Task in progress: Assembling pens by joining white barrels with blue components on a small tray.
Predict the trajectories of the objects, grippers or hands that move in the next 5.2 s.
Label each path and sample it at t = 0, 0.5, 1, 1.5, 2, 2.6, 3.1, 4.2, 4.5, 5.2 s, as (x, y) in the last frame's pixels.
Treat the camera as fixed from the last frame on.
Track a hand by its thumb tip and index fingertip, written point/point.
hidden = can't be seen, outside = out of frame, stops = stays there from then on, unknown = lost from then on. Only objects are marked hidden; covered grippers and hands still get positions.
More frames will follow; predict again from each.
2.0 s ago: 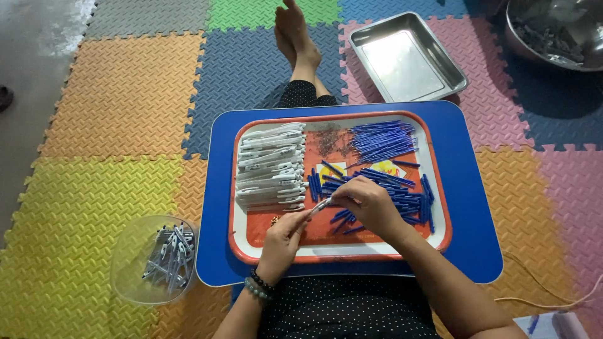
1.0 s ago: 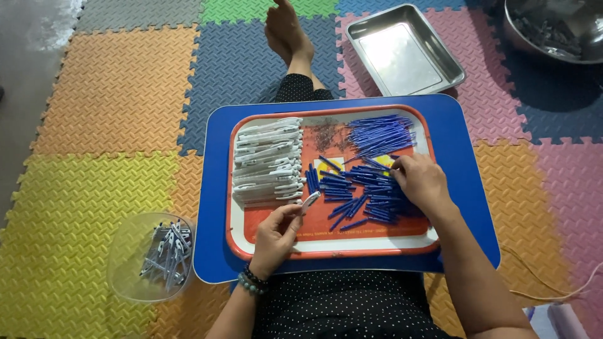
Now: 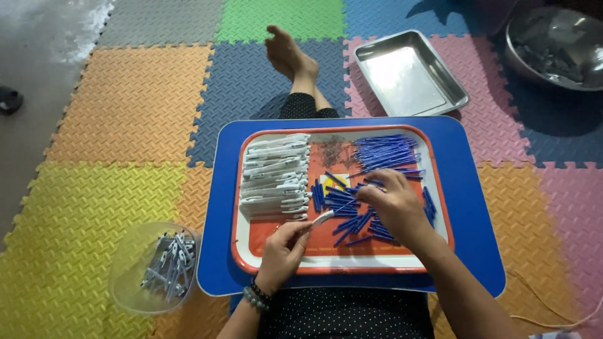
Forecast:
white pen barrel: (318, 220) (307, 213) (307, 210) (311, 212) (311, 211) (269, 186) (269, 188) (221, 103) (232, 108) (318, 212)
blue pen plunger tube: hidden (336, 178) (319, 190) (331, 197) (339, 196) hidden hidden hidden hidden hidden
left hand: (308, 237)/(311, 223) (302, 234)/(304, 217) (303, 230)/(303, 218) (306, 229)/(306, 218) (305, 227)/(306, 216) (269, 196)/(263, 180) (266, 190)/(260, 179) (228, 117)/(219, 103) (241, 124)/(233, 110) (310, 225)/(315, 215)
right hand: (362, 199)/(360, 196) (342, 176)/(346, 172) (323, 196)/(319, 188) (340, 195)/(338, 190) (348, 199)/(344, 195) (352, 199)/(354, 193) (350, 208)/(348, 205) (346, 215)/(345, 206) (349, 214)/(346, 206) (342, 213)/(331, 204)

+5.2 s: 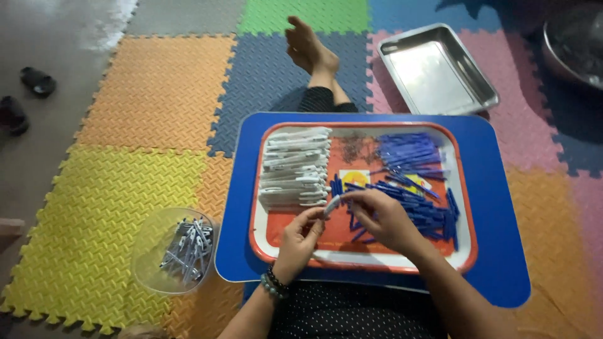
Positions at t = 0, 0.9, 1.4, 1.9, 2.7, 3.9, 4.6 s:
white pen barrel: (330, 207) (246, 104) (319, 209) (325, 214) (331, 215) stops
blue pen plunger tube: hidden hidden (355, 189) (345, 198) (348, 206) stops
left hand: (322, 220)/(327, 210) (257, 122)/(257, 104) (315, 223)/(320, 207) (317, 227)/(325, 211) (324, 227)/(325, 220) stops
right hand: (354, 209)/(344, 200) (376, 206)/(373, 188) (368, 190)/(367, 180) (357, 198)/(353, 190) (351, 206)/(348, 201) (351, 207)/(348, 209) (350, 203)/(350, 208)

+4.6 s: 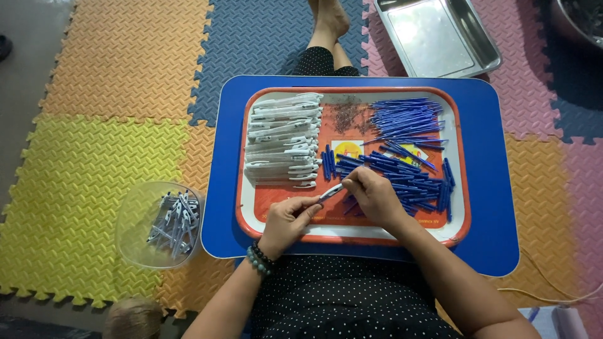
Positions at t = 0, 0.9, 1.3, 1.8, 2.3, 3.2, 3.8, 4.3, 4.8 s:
white pen barrel: (328, 194) (255, 175) (276, 176) (310, 180) (310, 178) hidden hidden hidden hidden
white pen barrel: hidden hidden hidden hidden hidden hidden (308, 198) (340, 206) (317, 194)
left hand: (320, 207)/(321, 200) (261, 199)/(258, 181) (272, 194)/(274, 179) (300, 189)/(308, 188) (300, 185)/(306, 185) (275, 167)/(276, 160) (318, 203)/(311, 184) (344, 213)/(346, 199) (319, 206)/(317, 174)
right hand: (345, 181)/(345, 186) (397, 117)/(395, 111) (359, 140)/(365, 131) (339, 162)/(333, 163) (343, 165)/(340, 163) (400, 164)/(399, 156) (370, 183)/(369, 177) (350, 201)/(345, 197) (419, 159)/(423, 155)

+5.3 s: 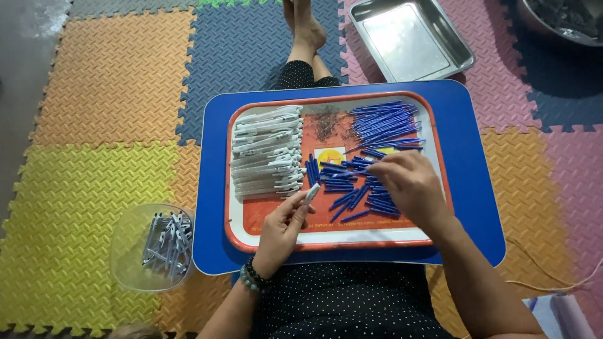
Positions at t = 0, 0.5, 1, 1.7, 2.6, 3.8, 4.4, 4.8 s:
white pen barrel: (309, 197) (314, 200) (321, 203) (316, 196) (319, 200) (321, 202) (191, 194) hidden
thin blue ink refill: (356, 173) (344, 184) hidden hidden hidden hidden hidden hidden
blue pen plunger tube: hidden hidden hidden (341, 179) (340, 184) (339, 192) hidden hidden
left hand: (305, 207)/(309, 190) (308, 211)/(313, 194) (312, 213)/(320, 198) (307, 210)/(312, 195) (308, 214)/(314, 204) (310, 217)/(314, 207) (185, 212)/(189, 204) (200, 207)/(199, 198)
right hand: (377, 171)/(372, 167) (370, 179)/(362, 174) (357, 177)/(340, 175) (351, 176)/(346, 171) (352, 178)/(347, 174) (341, 189)/(338, 194) (377, 146)/(375, 139) (353, 143)/(353, 142)

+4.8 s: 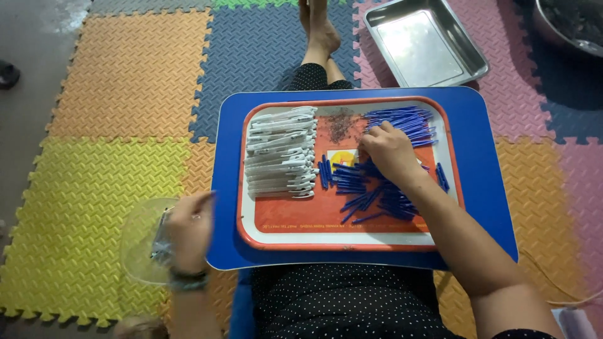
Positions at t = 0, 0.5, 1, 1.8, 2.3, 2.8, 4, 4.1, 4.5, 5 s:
white pen barrel: hidden (292, 194) (291, 198) (328, 193) (318, 188) (325, 191) (336, 197) (338, 199) (323, 190) (326, 189)
thin blue ink refill: hidden hidden (405, 158) (405, 158) (397, 154) (364, 177) (368, 179) (366, 184) hidden hidden
left hand: (210, 204)/(209, 194) (276, 188)/(278, 183) (274, 192)/(277, 184) (312, 207)/(320, 198) (309, 204)/(318, 197) (310, 204)/(318, 194) (320, 211)/(331, 200) (321, 212)/(332, 201) (308, 204)/(317, 196) (309, 205)/(318, 196)
right hand: (364, 144)/(365, 143) (364, 162)/(359, 155) (358, 174)/(354, 167) (346, 181)/(341, 181) (412, 158)/(414, 153) (382, 173)/(378, 168) (393, 168)/(383, 163) (387, 169)/(377, 165) (355, 177)/(345, 169) (361, 193)/(362, 186)

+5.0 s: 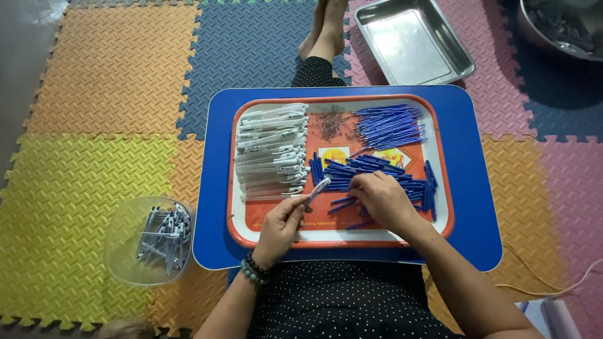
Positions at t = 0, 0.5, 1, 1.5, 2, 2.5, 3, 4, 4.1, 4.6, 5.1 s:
white pen barrel: (318, 189) (321, 194) (325, 197) (326, 198) (324, 196) (328, 199) (328, 200) (327, 201) (322, 197) hidden hidden
blue pen plunger tube: (347, 200) (343, 185) (347, 188) (351, 184) (341, 187) (350, 186) (348, 190) (344, 193) hidden hidden hidden
left hand: (301, 205)/(309, 197) (306, 207)/(315, 198) (307, 208)/(317, 199) (308, 209)/(317, 200) (306, 209)/(316, 199) (312, 213)/(319, 202) (311, 212)/(319, 203) (310, 216)/(316, 206) (302, 212)/(309, 201) (139, 222)/(129, 211) (272, 205)/(275, 197)
right hand: (352, 193)/(353, 186) (352, 184)/(349, 180) (354, 185)/(352, 182) (352, 185)/(351, 176) (347, 190)/(345, 184) (352, 188)/(345, 172) (355, 186)/(353, 181) (346, 192)/(343, 192) (350, 186)/(346, 182) (353, 134)/(353, 133) (348, 138)/(351, 138)

